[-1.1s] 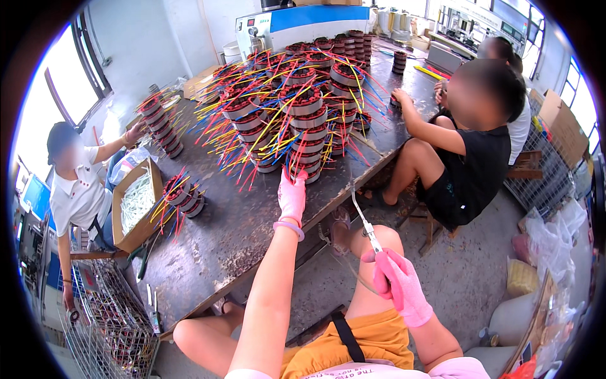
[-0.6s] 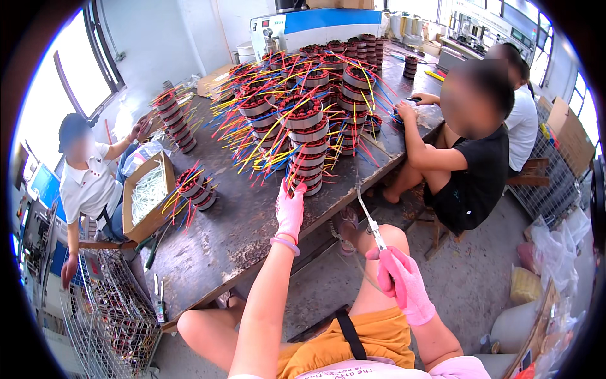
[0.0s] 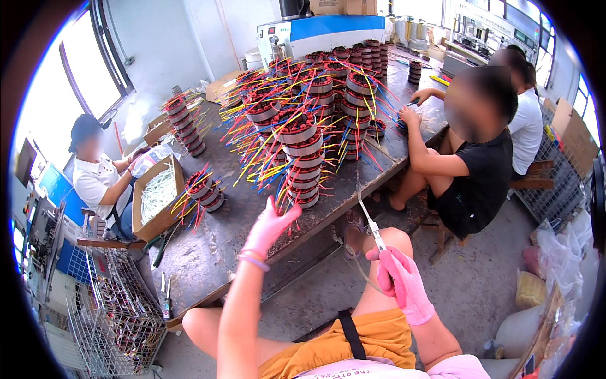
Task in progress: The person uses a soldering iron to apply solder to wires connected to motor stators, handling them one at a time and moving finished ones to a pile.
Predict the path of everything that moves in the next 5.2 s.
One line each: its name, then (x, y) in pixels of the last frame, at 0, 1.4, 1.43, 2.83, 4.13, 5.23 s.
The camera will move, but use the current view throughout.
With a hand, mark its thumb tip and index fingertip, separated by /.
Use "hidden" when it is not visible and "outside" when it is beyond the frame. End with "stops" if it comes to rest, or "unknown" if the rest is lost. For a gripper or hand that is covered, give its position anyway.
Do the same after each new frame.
metal soldering torch: (374, 230) (300, 267) (299, 267) (301, 272) (291, 289) (291, 291)
motor stator with colored wires: (294, 127) (230, 258) stops
left hand: (294, 211)/(277, 198) (238, 271)/(212, 245) (239, 270)/(213, 245) (255, 262)/(221, 235) (237, 274)/(221, 238) (237, 273)/(222, 238)
right hand: (386, 252)/(369, 256) (312, 280)/(309, 289) (312, 280)/(308, 289) (311, 284)/(309, 292) (303, 301)/(303, 311) (301, 301)/(300, 311)

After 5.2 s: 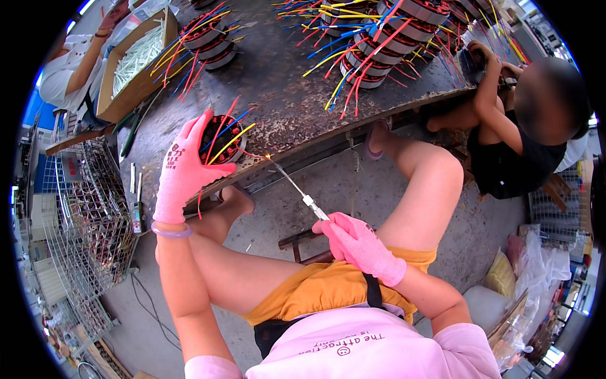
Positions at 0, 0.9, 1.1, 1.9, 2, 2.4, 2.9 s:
right hand: (326, 223)/(318, 233) (324, 224)/(316, 232) (325, 224)/(316, 232) (327, 235)/(321, 236) (328, 241)/(320, 236) (327, 242)/(320, 235) (326, 231)/(318, 236)

